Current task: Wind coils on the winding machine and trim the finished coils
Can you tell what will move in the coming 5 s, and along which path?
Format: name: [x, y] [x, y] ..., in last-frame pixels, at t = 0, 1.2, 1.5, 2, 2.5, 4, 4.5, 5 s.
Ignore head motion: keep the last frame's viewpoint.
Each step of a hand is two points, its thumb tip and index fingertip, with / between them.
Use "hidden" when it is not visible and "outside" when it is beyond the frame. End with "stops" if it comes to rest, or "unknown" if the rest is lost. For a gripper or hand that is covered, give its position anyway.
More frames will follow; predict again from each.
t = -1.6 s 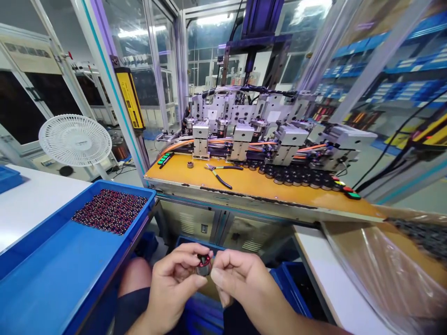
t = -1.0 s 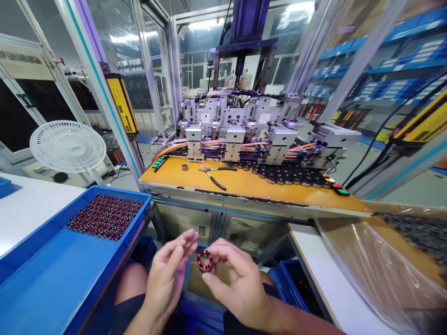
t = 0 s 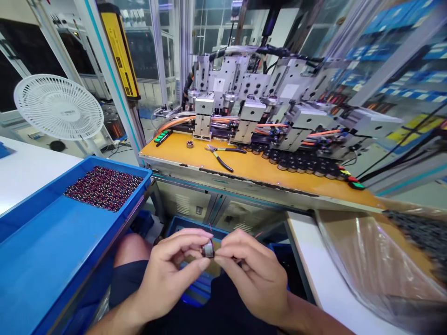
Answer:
red wound stator coil: [208, 249] [198, 275] [172, 257] [171, 234] [177, 241] [179, 250] [170, 257] [172, 256]
green and black cutting pliers: [221, 155] [222, 153] [217, 154] [228, 250] [213, 271] hidden hidden [216, 275]
left hand: [207, 260]/[213, 244] [189, 257]/[201, 259] [175, 250]/[184, 249] [180, 237]/[187, 235] [183, 245]/[192, 242] [179, 254]/[170, 244] [179, 258]/[174, 251] [177, 256]/[174, 247]
right hand: [219, 253]/[213, 259] [221, 157]/[221, 154] [213, 161]/[216, 156] [231, 264]/[217, 236] [218, 304]/[203, 257] unknown

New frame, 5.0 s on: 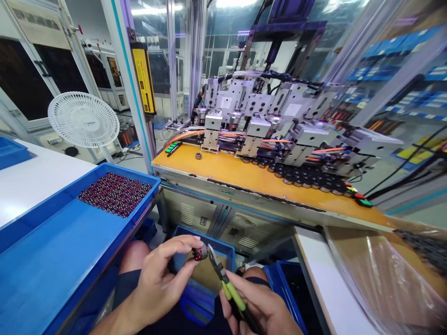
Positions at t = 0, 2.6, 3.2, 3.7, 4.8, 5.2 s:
red wound stator coil: [200, 252] hidden [75, 200] stops
copper wound stator coil: [198, 155] [197, 150] [201, 204] [206, 240] [214, 261] [215, 267]
green and black cutting pliers: [227, 284] [226, 159] [232, 166] stops
left hand: [190, 261]/[192, 250] [202, 145]/[199, 142] [206, 206]/[193, 178] [203, 248]/[191, 209] [210, 271]/[211, 245] [220, 284]/[221, 259]
right hand: [228, 299]/[208, 288] [227, 156]/[231, 156] [239, 167]/[239, 155] [240, 274]/[225, 288] [232, 258]/[234, 278] [222, 260]/[232, 277]

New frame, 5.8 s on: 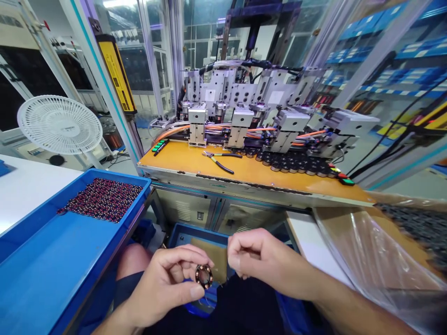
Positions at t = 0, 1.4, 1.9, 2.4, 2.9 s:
copper wound stator coil: [203, 276] [201, 282] [196, 289] [193, 297] [194, 289]
left hand: [205, 296]/[210, 267] [203, 306]/[205, 265] [203, 323]/[204, 280] outside/[201, 287] [204, 324]/[204, 280]
right hand: [219, 263]/[230, 270] [213, 274]/[220, 295] [212, 296]/[222, 314] [208, 303]/[202, 297] [211, 290]/[205, 296]

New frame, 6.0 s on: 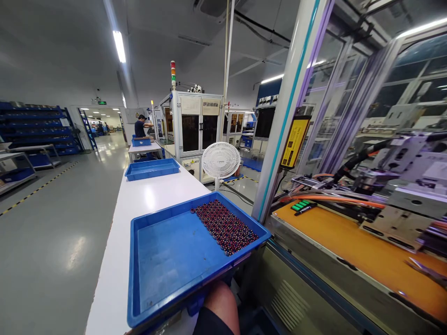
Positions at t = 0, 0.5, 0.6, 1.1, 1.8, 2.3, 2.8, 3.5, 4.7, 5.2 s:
green and black cutting pliers: [427, 273] [427, 273] [427, 273] [427, 273] [427, 273] [427, 273] [427, 273] [427, 273] [445, 284] [441, 314]

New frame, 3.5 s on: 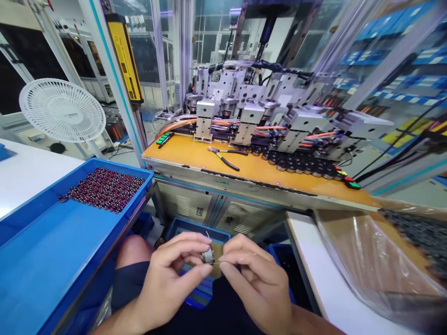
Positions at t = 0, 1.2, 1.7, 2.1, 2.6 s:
copper wound stator coil: [207, 255] [191, 250] [179, 231] [186, 234] [188, 238]
green and black cutting pliers: [224, 156] [219, 155] [221, 169] [224, 263] [213, 269]
left hand: [209, 267]/[214, 253] [187, 260]/[199, 260] [174, 238]/[181, 236] [184, 241]/[192, 238] [185, 246]/[194, 243]
right hand: [222, 260]/[218, 269] [224, 155]/[225, 153] [225, 177]/[225, 168] [228, 290]/[214, 254] [227, 316]/[212, 259]

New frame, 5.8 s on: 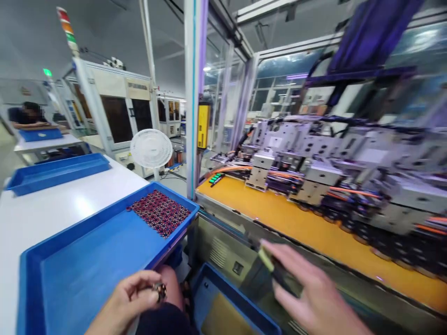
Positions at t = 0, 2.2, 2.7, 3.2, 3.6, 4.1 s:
green and black cutting pliers: [274, 265] [303, 200] stops

